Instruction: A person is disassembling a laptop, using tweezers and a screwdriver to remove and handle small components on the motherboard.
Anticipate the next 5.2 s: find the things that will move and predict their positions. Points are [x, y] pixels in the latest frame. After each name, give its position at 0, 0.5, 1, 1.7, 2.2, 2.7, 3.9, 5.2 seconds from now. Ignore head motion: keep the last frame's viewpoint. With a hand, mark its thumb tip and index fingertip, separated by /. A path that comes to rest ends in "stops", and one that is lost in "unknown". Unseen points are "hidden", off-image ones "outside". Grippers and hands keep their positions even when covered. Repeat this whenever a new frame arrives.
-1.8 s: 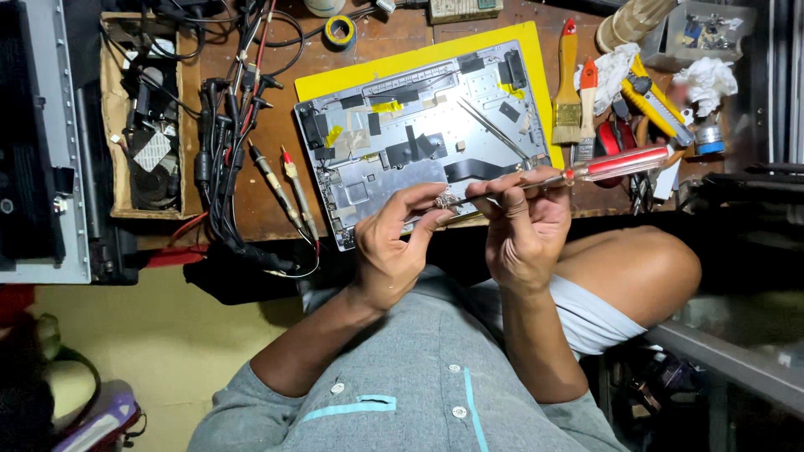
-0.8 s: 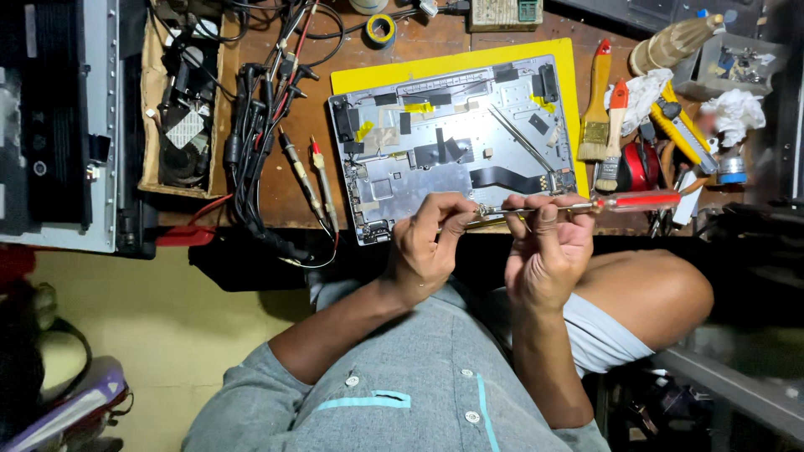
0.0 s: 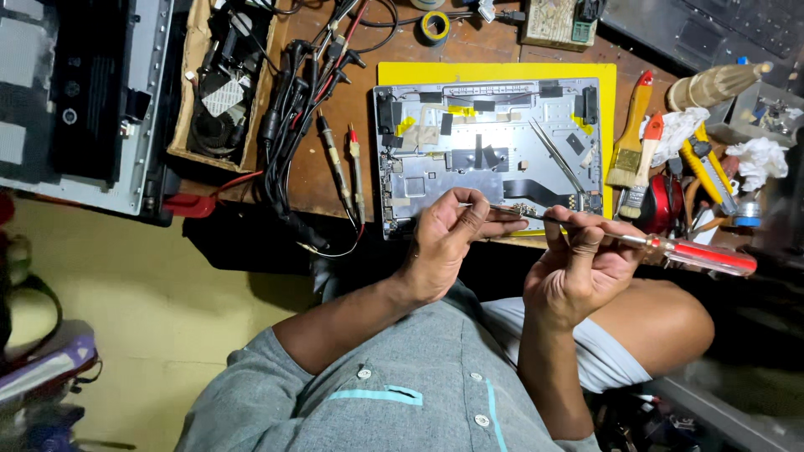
red-handled screwdriver: [638, 240] [627, 229] [630, 223] [618, 218] [583, 203] [589, 196] [593, 211] [581, 182]
left hand: [488, 201]/[489, 201] [474, 209]/[474, 204] [367, 150]/[380, 136] [481, 226]/[489, 190] [514, 220]/[529, 191] [510, 200]/[545, 207] [544, 208]/[558, 206] [497, 191]/[494, 168]
right hand: [601, 229]/[608, 230] [586, 219]/[594, 224] [575, 207]/[591, 214] [565, 209]/[572, 210] [530, 196]/[545, 199] [565, 216]/[604, 159] [575, 224]/[617, 164] [535, 180]/[533, 175]

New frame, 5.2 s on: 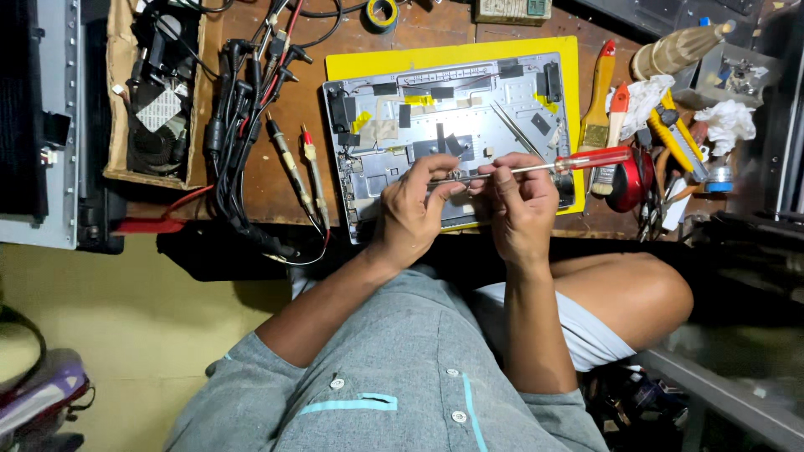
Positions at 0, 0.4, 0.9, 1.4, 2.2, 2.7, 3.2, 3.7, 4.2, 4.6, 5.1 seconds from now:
red-handled screwdriver: [548, 166] [551, 178] [554, 189] [564, 215] [528, 192] [415, 145] [388, 139] [368, 123] [324, 130] [286, 139] [284, 131]
left hand: [462, 183]/[456, 160] [461, 178]/[449, 174] [449, 170]/[449, 175] [428, 164]/[438, 165] [383, 166]/[393, 161] [308, 172]/[315, 156] [302, 169]/[311, 154] [331, 143]/[332, 157] [353, 159]/[321, 121] [319, 153]/[347, 139] [307, 167]/[341, 147]
right hand: [502, 168]/[500, 162] [501, 172]/[502, 170] [502, 179]/[503, 179] [515, 194]/[517, 195] [473, 175]/[474, 175] [362, 159]/[360, 159] [336, 156]/[341, 154] [335, 151]/[348, 146] [277, 143]/[336, 126] [296, 155]/[252, 102] [278, 156]/[264, 95]

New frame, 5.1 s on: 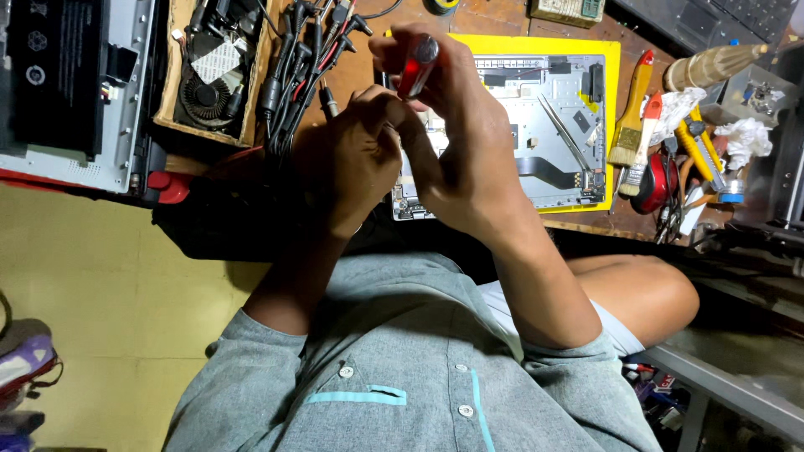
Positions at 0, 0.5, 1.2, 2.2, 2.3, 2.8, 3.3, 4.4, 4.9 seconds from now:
red-handled screwdriver: [412, 75] [513, 95] [565, 155] [566, 163] [567, 163] [566, 168] [564, 174] [577, 170] [577, 171]
left hand: [376, 131]/[419, 113] [423, 155]/[432, 108] [473, 162]/[474, 145] [471, 166]/[471, 154] [471, 165]/[470, 153] [467, 162]/[472, 154] [461, 160]/[471, 162] [468, 181]/[468, 185] [462, 175]/[460, 180]
right hand: [398, 102]/[404, 34] [508, 93]/[530, 66] [514, 153]/[511, 149] [521, 159]/[516, 153] [520, 157]/[516, 153] [518, 161]/[515, 159] [515, 166]/[511, 165] [540, 166]/[533, 160] [545, 166]/[538, 163]

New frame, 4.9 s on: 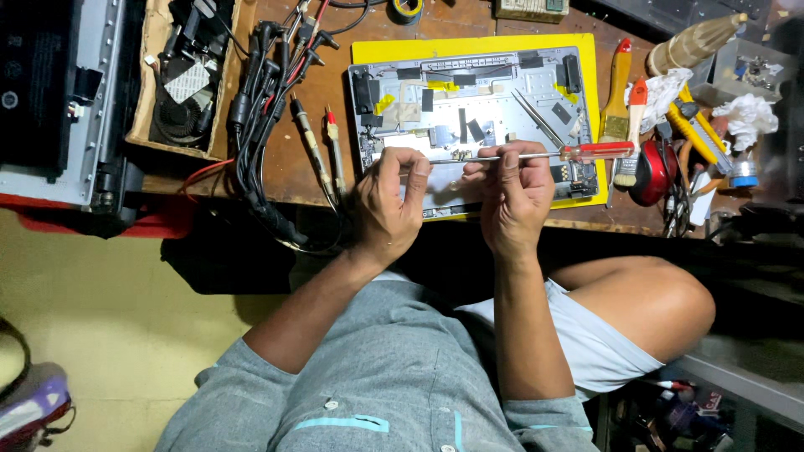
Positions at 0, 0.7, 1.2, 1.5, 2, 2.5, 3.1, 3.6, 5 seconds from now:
red-handled screwdriver: [548, 154] [550, 153] [506, 166] [479, 170] [434, 174] [379, 155] [388, 173] [396, 171] [587, 139]
left hand: [419, 163]/[420, 170] [409, 156]/[422, 149] [344, 125]/[357, 116] [346, 126]/[359, 119] [350, 163]/[375, 149] [384, 179]/[381, 186] [384, 178]/[389, 186] [385, 188]/[396, 188] [395, 191]/[374, 114]
right hand: [513, 153]/[507, 151] [508, 151]/[503, 150] [431, 182]/[429, 180] [420, 182]/[412, 185] [381, 190]/[397, 191] [364, 187]/[386, 169] [347, 180]/[390, 156] [359, 183]/[376, 168] [595, 128]/[565, 143]

